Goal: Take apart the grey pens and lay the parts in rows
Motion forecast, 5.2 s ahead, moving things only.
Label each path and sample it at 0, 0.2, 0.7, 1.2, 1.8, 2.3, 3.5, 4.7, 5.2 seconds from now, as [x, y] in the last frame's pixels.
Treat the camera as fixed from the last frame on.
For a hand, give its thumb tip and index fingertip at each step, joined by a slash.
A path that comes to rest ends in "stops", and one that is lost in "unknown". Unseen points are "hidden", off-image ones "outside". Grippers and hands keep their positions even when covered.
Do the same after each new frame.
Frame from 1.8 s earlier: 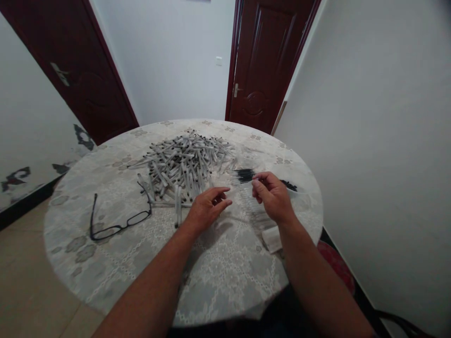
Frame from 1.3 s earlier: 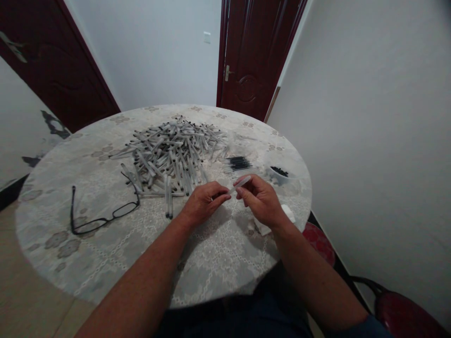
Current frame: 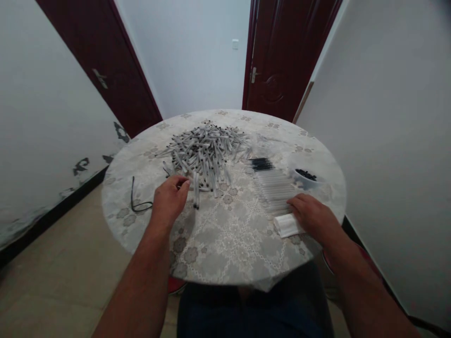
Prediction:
grey pen (barrel): [195, 191] [195, 191] [196, 186] [212, 170] [213, 175] stops
left hand: [189, 182]/[190, 181] [191, 191]/[191, 191] [199, 194]/[195, 199] [222, 176]/[219, 181] [225, 176]/[225, 179] [225, 177]/[224, 178] [224, 175]/[224, 178] [224, 174]/[224, 177] [218, 172]/[219, 176]
right hand: [292, 206]/[288, 206] [280, 206]/[275, 204] [220, 205]/[218, 206] [230, 190]/[226, 198] [235, 182]/[233, 194] [238, 181]/[234, 193] [236, 182]/[234, 192] [236, 182]/[233, 188] [232, 183]/[232, 190]

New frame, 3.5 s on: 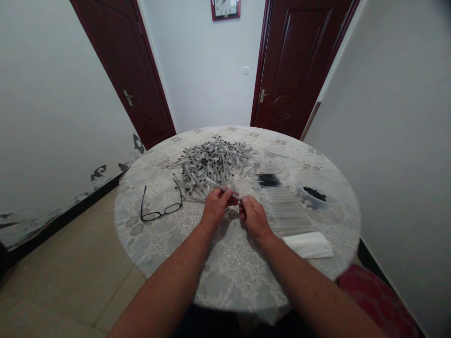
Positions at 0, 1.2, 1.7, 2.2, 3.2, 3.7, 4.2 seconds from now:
grey pen (barrel): [223, 189] [222, 188] [221, 188] [214, 184] [234, 196] [225, 188] [221, 187]
left hand: [232, 190]/[232, 193] [231, 188]/[231, 191] [226, 186]/[227, 190] [223, 184]/[224, 188] [236, 190]/[235, 194] [233, 188]/[232, 192] [229, 185]/[229, 191]
right hand: [243, 197]/[240, 207] [243, 198]/[241, 203] [239, 198]/[239, 205] [259, 199]/[254, 195] [244, 208]/[244, 206] [245, 207]/[243, 206] [259, 210]/[257, 210]

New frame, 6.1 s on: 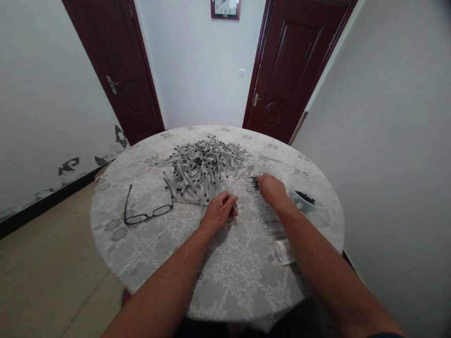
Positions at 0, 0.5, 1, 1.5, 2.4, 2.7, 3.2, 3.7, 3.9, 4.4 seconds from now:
grey pen (barrel): [228, 192] [237, 208] [237, 209] [239, 211] [238, 225] [237, 229] [248, 220] [284, 219] [282, 219] [280, 218]
grey pen (barrel): [202, 201] [202, 201] [202, 201] [202, 201] [202, 201] [202, 201] [202, 201] [210, 200] [212, 199] [217, 198]
left hand: [237, 196]/[234, 205] [248, 211]/[246, 218] [243, 204]/[243, 214] [245, 205]/[243, 216] [237, 197]/[236, 202] [236, 194]/[235, 201] [243, 202]/[239, 205] [215, 186]/[212, 186] [214, 189]/[212, 189] [216, 201]/[212, 198]
right hand: [261, 183]/[258, 184] [247, 192]/[247, 197] [241, 200]/[241, 206] [243, 202]/[244, 208] unknown

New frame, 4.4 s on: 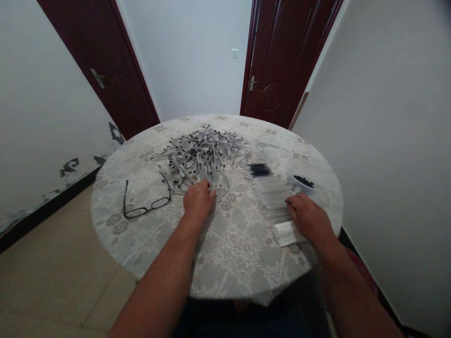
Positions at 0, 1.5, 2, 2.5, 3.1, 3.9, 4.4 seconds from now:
grey pen (barrel): [213, 188] [225, 182] [221, 181] [225, 184] [215, 186] [218, 181] [230, 182]
left hand: [213, 190]/[209, 188] [233, 191]/[227, 195] [220, 180]/[223, 183] [218, 178]/[219, 188] [209, 173]/[211, 178] [222, 177]/[224, 179] [233, 188]/[234, 185]
right hand: [289, 205]/[286, 204] [235, 184]/[228, 190] [224, 193]/[217, 194] [224, 193]/[216, 189] [227, 200]/[217, 192] [272, 152]/[272, 142] [252, 168]/[248, 178]

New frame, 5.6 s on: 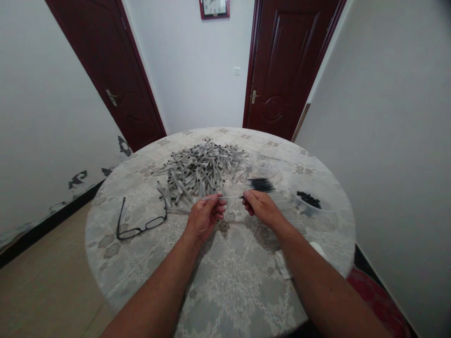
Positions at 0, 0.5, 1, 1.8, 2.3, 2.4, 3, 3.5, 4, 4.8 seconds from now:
small black pen end cap: [242, 197] [243, 199] [241, 196] [242, 196] [242, 195] [244, 193] [307, 180] [303, 179] hidden hidden
left hand: [219, 196]/[221, 196] [221, 197]/[222, 197] [220, 197]/[221, 196] [221, 196]/[222, 196] [219, 196]/[221, 195] [219, 195]/[221, 195] [220, 197]/[222, 196] [221, 197]/[223, 196] [223, 197]/[225, 197] [210, 192]/[225, 194]
right hand: [245, 192]/[244, 205] [243, 192]/[244, 205] [242, 198]/[241, 197] [242, 196]/[241, 199] [244, 198]/[241, 196] [244, 197]/[242, 196] [306, 181]/[305, 180] [300, 178]/[298, 174] [247, 199]/[240, 196] [246, 196]/[242, 197]

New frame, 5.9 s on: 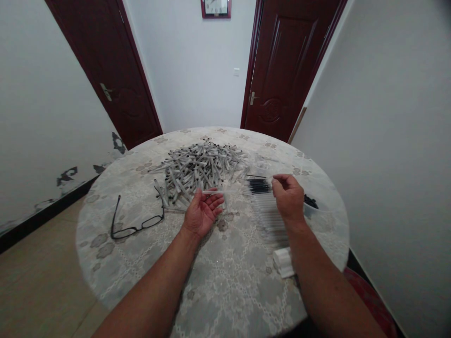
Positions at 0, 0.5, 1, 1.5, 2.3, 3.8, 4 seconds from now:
grey pen (barrel): [215, 192] [217, 193] [217, 193] [224, 195] [271, 200] hidden hidden
left hand: [200, 189]/[215, 190] [203, 190]/[217, 191] [204, 189]/[217, 190] [211, 192]/[223, 193] [215, 196]/[223, 196] [195, 208]/[196, 214] [197, 211]/[200, 212]
right hand: [275, 180]/[274, 178] [264, 187]/[258, 185] [258, 191]/[252, 186] [244, 198]/[238, 194] [287, 204]/[281, 202] [231, 220]/[228, 218] [227, 215]/[227, 215]

